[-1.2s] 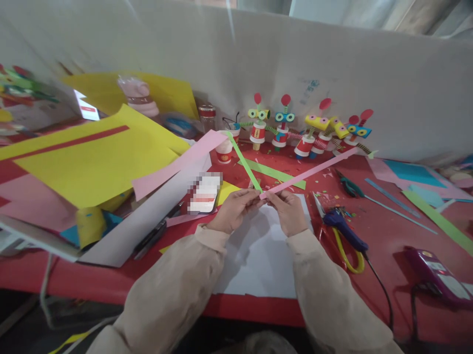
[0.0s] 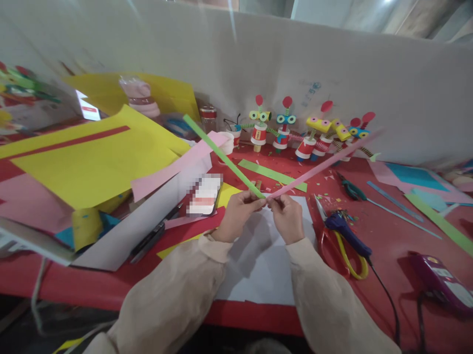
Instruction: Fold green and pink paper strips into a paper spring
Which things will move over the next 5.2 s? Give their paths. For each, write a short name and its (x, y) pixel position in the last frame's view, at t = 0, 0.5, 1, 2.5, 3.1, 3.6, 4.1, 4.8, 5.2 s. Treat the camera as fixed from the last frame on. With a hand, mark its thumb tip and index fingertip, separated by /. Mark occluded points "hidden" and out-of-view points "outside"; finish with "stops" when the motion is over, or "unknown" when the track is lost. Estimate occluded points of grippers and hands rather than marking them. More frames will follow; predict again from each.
green paper strip: (225, 159) (217, 175) (213, 183) (193, 181) (336, 216) (325, 195) (307, 180) (282, 149) (282, 147)
pink paper strip: (321, 167) (281, 134) (283, 144) (281, 152) (264, 152) (249, 154) (236, 159) (214, 180) (215, 183)
left hand: (266, 201)/(262, 204) (260, 194)/(254, 196) (265, 197)/(264, 202) (262, 200)/(259, 196) (262, 198)/(258, 197) (261, 196)/(262, 198) (264, 200)/(264, 202) (262, 196)/(262, 200) (261, 197)/(261, 199)
right hand: (267, 198)/(267, 203) (265, 200)/(268, 189) (268, 198)/(265, 203) (265, 199)/(263, 199) (261, 204)/(260, 200) (265, 198)/(262, 199) (269, 194)/(267, 205) (272, 196)/(271, 197) (263, 198)/(262, 199)

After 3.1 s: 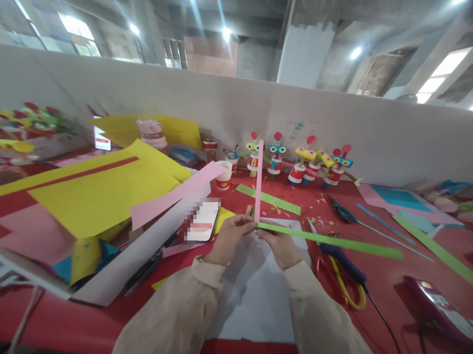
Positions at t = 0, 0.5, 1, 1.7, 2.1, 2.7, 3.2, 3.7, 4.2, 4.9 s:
green paper strip: (325, 240) (314, 220) (297, 206) (274, 179) (274, 177) (259, 171) (270, 179) (285, 174) (279, 190) (278, 193)
pink paper strip: (259, 181) (246, 183) (234, 188) (214, 207) (215, 210) (211, 214) (216, 211) (209, 208) (211, 221) (212, 225)
left hand: (258, 224)/(254, 222) (257, 222)/(258, 223) (260, 225)/(260, 227) (257, 222)/(257, 225) (257, 222)/(257, 224) (258, 222)/(256, 222) (257, 222)/(257, 223) (258, 223)/(258, 223) (265, 236)/(266, 239) (264, 245)/(261, 244)
right hand: (257, 230)/(256, 225) (260, 223)/(258, 224) (264, 220)/(263, 230) (267, 221)/(266, 222) (259, 224)/(258, 224) (258, 228)/(260, 218) (260, 225)/(260, 220) (260, 225)/(259, 224) (265, 241)/(263, 241) (266, 240)/(265, 238)

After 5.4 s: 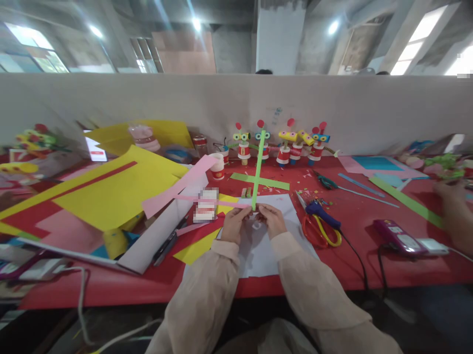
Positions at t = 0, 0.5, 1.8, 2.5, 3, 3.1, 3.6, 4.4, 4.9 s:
green paper strip: (258, 170) (254, 170) (259, 170) (256, 167) (260, 168) (260, 169) (259, 169) (248, 166) (240, 173)
pink paper strip: (214, 202) (213, 203) (211, 204) (211, 201) (211, 200) (213, 201) (211, 204) (307, 219) (292, 195)

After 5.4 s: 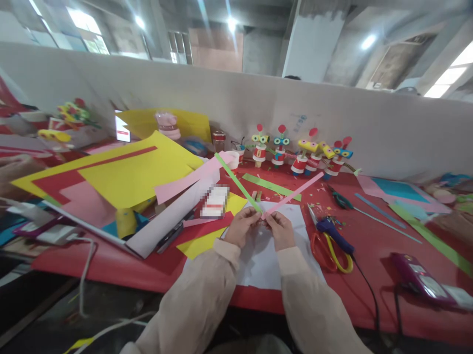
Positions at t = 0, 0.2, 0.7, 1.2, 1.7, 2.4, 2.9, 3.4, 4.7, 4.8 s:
green paper strip: (238, 183) (237, 189) (230, 190) (222, 204) (220, 201) (217, 206) (218, 204) (214, 206) (216, 201) (217, 201)
pink paper strip: (296, 193) (296, 192) (289, 187) (286, 184) (271, 181) (268, 177) (269, 176) (276, 174) (276, 171) (276, 175)
right hand: (265, 214)/(265, 220) (265, 215)/(267, 223) (266, 215)/(265, 222) (266, 215)/(267, 222) (275, 211)/(268, 220) (262, 218)/(261, 215) (270, 215)/(266, 214) (269, 213)/(267, 215) (266, 215)/(266, 215) (266, 215)/(265, 215)

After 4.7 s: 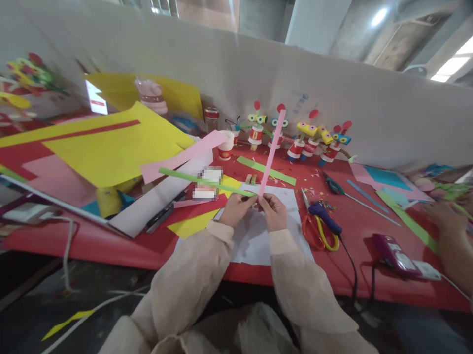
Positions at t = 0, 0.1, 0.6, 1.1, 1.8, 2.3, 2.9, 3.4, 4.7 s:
green paper strip: (208, 183) (208, 183) (209, 185) (292, 228) (304, 197) (298, 189) (280, 161) (276, 161) (266, 160)
pink paper strip: (272, 153) (272, 157) (268, 159) (262, 157) (248, 155) (243, 161) (217, 174) (211, 187) (216, 186)
left hand: (259, 200)/(257, 205) (259, 200)/(257, 203) (257, 201)/(255, 204) (258, 199)/(256, 203) (257, 196)/(257, 199) (259, 199)/(257, 200) (256, 196)/(254, 196) (256, 196)/(254, 200) (256, 196)/(251, 198)
right hand: (260, 197)/(259, 198) (259, 198)/(259, 198) (259, 198)/(259, 199) (257, 199)/(257, 199) (259, 198)/(257, 200) (260, 195)/(260, 203) (256, 199)/(255, 198) (256, 201)/(256, 205) (254, 203)/(253, 206)

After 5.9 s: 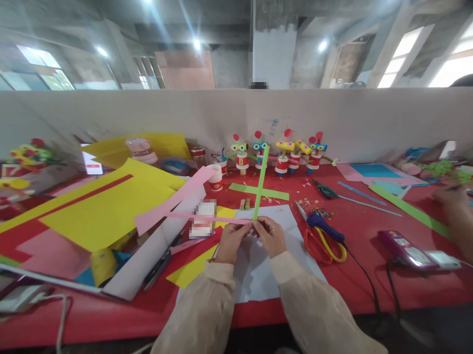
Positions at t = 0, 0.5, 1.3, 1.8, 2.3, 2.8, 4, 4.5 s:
green paper strip: (261, 183) (257, 185) (252, 183) (256, 185) (259, 183) (253, 184) (219, 201) (219, 205)
pink paper strip: (208, 217) (206, 219) (286, 240) (209, 220) (205, 220) (288, 256) (275, 196) (274, 193)

